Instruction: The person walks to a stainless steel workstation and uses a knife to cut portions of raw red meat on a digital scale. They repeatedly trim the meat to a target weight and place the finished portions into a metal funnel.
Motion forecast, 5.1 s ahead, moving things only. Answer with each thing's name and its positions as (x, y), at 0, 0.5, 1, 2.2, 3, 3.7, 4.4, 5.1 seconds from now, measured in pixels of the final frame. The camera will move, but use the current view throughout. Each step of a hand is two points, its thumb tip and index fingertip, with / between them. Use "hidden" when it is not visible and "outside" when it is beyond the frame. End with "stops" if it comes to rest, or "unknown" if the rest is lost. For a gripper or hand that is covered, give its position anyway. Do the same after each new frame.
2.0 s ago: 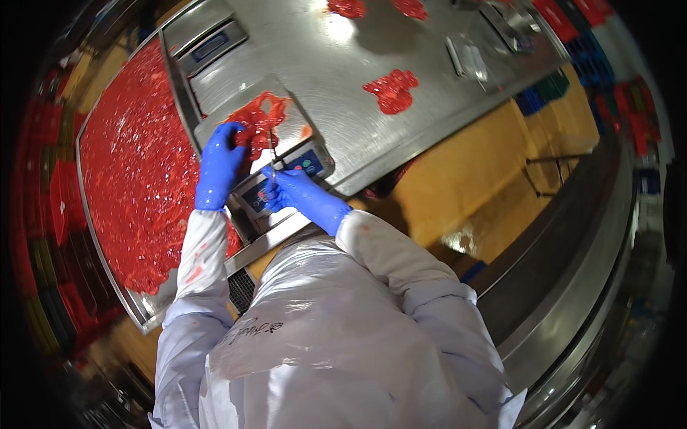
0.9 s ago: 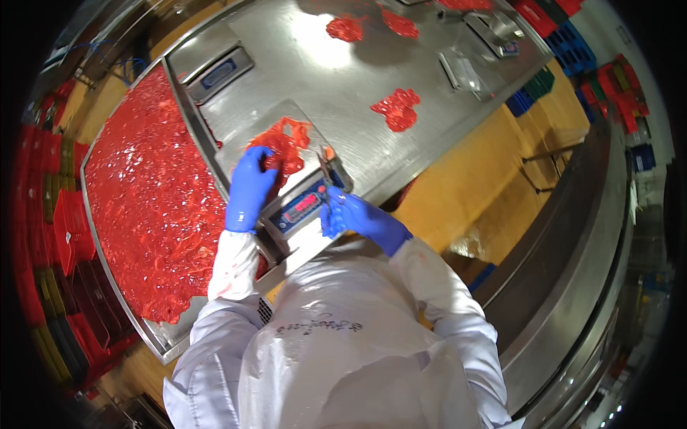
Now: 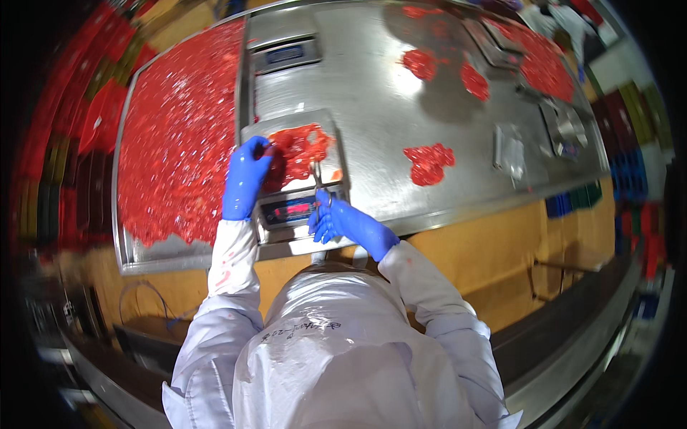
metal scissors: (318, 182) (318, 156) (311, 176) (303, 161) (314, 195) (302, 186) (302, 196) (297, 176)
left hand: (274, 149)/(270, 149) (294, 154)/(290, 142) (273, 148)/(271, 145) (275, 161)/(273, 157) (265, 151)/(261, 149) (266, 160)/(263, 158) (271, 161)/(266, 159) (269, 166)/(266, 164)
right hand: (321, 193)/(315, 222) (319, 161)/(311, 181) (313, 177)/(309, 201) (303, 169)/(303, 188) (323, 194)/(324, 214) (298, 188)/(302, 207) (298, 202)/(302, 223) (297, 181)/(298, 200)

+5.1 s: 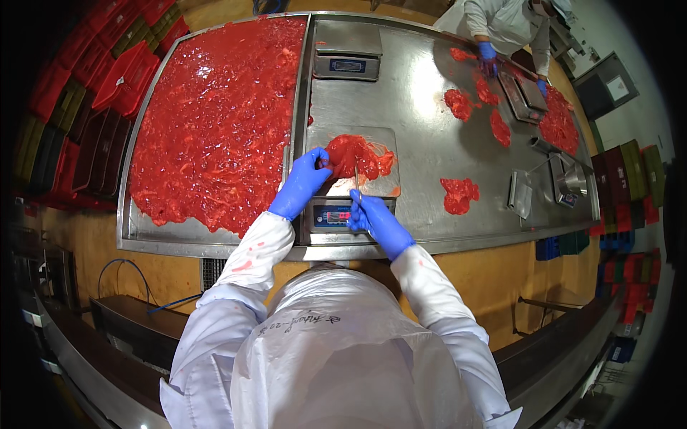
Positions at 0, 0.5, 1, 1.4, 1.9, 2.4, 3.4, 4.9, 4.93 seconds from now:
metal scissors: (356, 184) (361, 194) (388, 197) (449, 196) (358, 200) (356, 203) (359, 169) (354, 184) (354, 179)
left hand: (329, 169)/(326, 166) (330, 172)/(326, 170) (331, 175)/(328, 172) (332, 181)/(334, 164) (345, 166)/(344, 154) (338, 182)/(337, 169) (330, 188)/(330, 172) (337, 187)/(334, 174) (338, 187)/(335, 175)
right hand: (356, 190)/(352, 208) (368, 203)/(360, 225) (395, 205)/(373, 232) (456, 199)/(428, 201) (361, 210)/(351, 230) (349, 212)/(347, 231) (356, 173)/(349, 192) (351, 196)/(345, 218) (353, 188)/(345, 208)

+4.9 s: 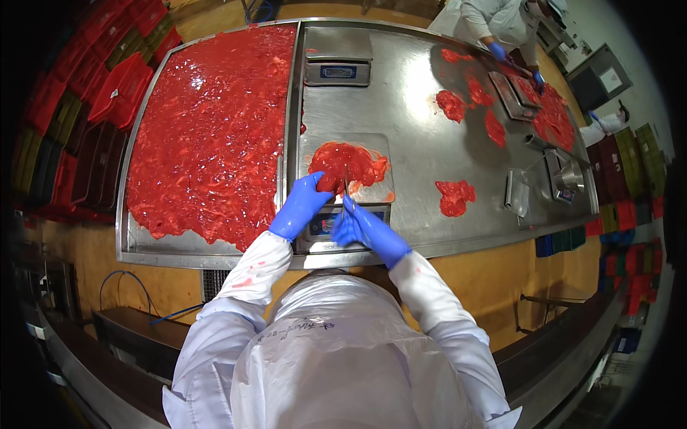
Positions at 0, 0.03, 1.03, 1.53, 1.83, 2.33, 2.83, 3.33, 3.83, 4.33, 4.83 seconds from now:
metal scissors: (347, 188) (347, 183) (347, 178) (351, 183) (339, 169) (354, 172) (354, 206) (345, 197) (341, 200) (335, 200) (336, 186)
raw red meat portion: (349, 166) (349, 167) (345, 163) (345, 164) (348, 163) (364, 162) (351, 163) stops
left hand: (330, 191)/(327, 179) (331, 191)/(328, 179) (322, 191)/(320, 183) (318, 189)/(317, 179) (314, 181)/(313, 168) (330, 152)/(331, 143) (322, 174)/(322, 156) (332, 179)/(329, 170) (328, 180)/(321, 174) (320, 178)/(316, 168) (320, 176)/(317, 169)
right hand: (345, 200)/(340, 221) (346, 192)/(340, 212) (347, 187)/(344, 206) (350, 186)/(348, 205) (340, 174)/(334, 196) (354, 176)/(347, 192) (360, 209)/(351, 237) (344, 199)/(340, 220) (336, 203)/(333, 220) (337, 205)/(331, 229) (335, 192)/(329, 215)

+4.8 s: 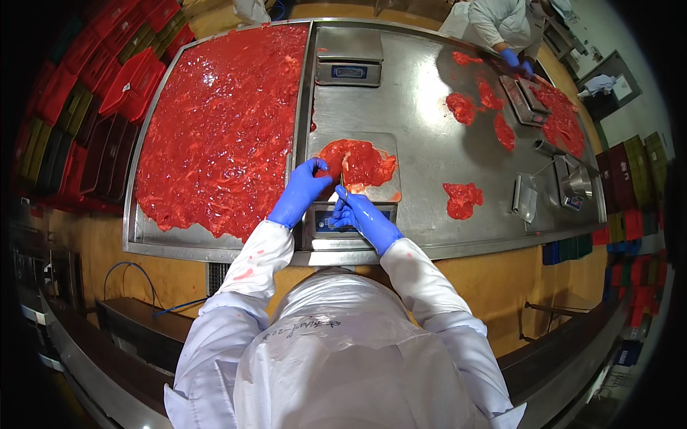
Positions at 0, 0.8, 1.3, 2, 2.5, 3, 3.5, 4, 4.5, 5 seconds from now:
metal scissors: (343, 188) (353, 188) (353, 176) (343, 207) (349, 192) (375, 191) (355, 192) (352, 201) (350, 180) (380, 183)
raw red meat portion: (360, 163) (363, 162) (357, 164) (357, 164) (357, 164) (365, 165) (364, 166) (363, 165) (368, 165) (380, 166)
raw red meat chunk: hidden (337, 176) (328, 174) (273, 153) hidden hidden hidden hidden hidden hidden
left hand: (328, 177)/(325, 170) (336, 179)/(334, 172) (327, 167)/(324, 160) (269, 148)/(266, 138) (213, 170)/(206, 160) (352, 173)/(352, 167) (327, 178)/(324, 171) (329, 175)/(327, 173) (339, 164)/(339, 158) (358, 164)/(359, 156)
right hand: (342, 194)/(336, 216) (349, 195)/(346, 216) (350, 182)/(345, 200) (349, 210)/(342, 239) (356, 197)/(346, 219) (378, 199)/(367, 223) (356, 200)/(353, 224) (349, 204)/(348, 224) (351, 189)/(347, 208) (386, 187)/(365, 213)

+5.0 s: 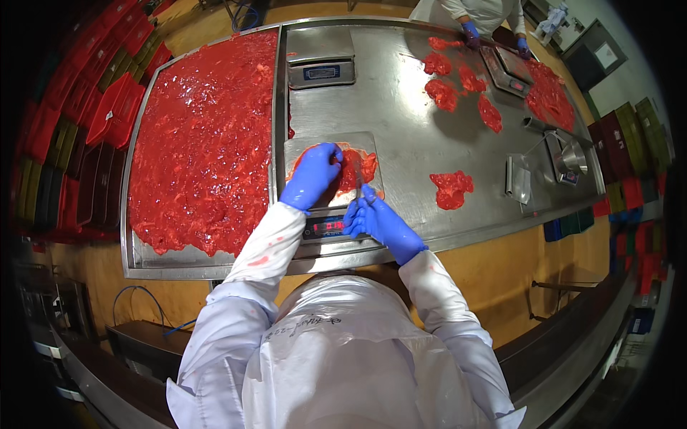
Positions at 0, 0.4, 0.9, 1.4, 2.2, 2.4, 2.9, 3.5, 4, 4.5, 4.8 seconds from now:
metal scissors: (359, 184) (329, 194) (339, 193) (365, 210) (344, 200) (346, 209) (358, 211) (387, 205) (363, 202) (341, 206) (336, 201)
raw red meat portion: (353, 168) (343, 170) (342, 172) (347, 172) (336, 168) (335, 170) (340, 167) (348, 168) (343, 170) (327, 170) (322, 173)
left hand: (335, 167)/(335, 159) (314, 177)/(312, 172) (307, 174)/(308, 164) (332, 172)/(331, 166) (325, 182)/(321, 178) (321, 181)/(317, 177) (334, 177)/(332, 163) (332, 174)/(334, 163) (339, 168)/(338, 163) (318, 178)/(316, 175) (316, 167)/(315, 161)
right hand: (365, 188)/(348, 217) (333, 199)/(332, 225) (341, 202)/(338, 224) (373, 212)/(363, 239) (349, 207)/(349, 230) (345, 219)/(350, 236) (363, 213)/(355, 238) (394, 204)/(379, 227) (369, 209)/(356, 234) (340, 216)/(341, 235) (338, 211)/(335, 232)

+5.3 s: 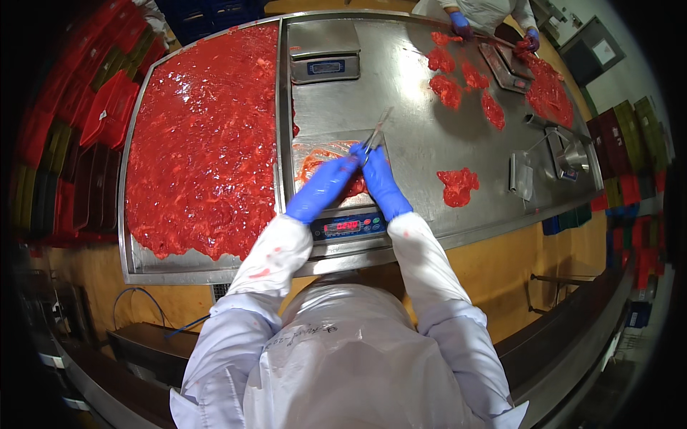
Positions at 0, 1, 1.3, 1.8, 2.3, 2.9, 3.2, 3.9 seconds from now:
metal scissors: (372, 137) hidden hidden hidden hidden hidden (591, 127) (592, 131)
raw red meat portion: (343, 177) (520, 152) (588, 136) (593, 129) (590, 130) (600, 134) (590, 137) (591, 141)
steel digital scale: (561, 157) (561, 157) (561, 157) (561, 157) (561, 157) (563, 156) (570, 151) (577, 151)
left hand: (359, 172)/(360, 158) (476, 129)/(473, 111) (451, 145)/(444, 132) (457, 177)/(449, 171) (560, 197)/(554, 191) (562, 154)/(553, 142) (567, 157)/(559, 147) (568, 164)/(560, 159)
right hand: (363, 150)/(358, 150) (534, 153)/(526, 140) (599, 139)/(594, 127) (602, 128)/(599, 122) (597, 129)/(595, 120) (604, 129)/(601, 123) (591, 128)/(591, 127) (592, 131)/(592, 132)

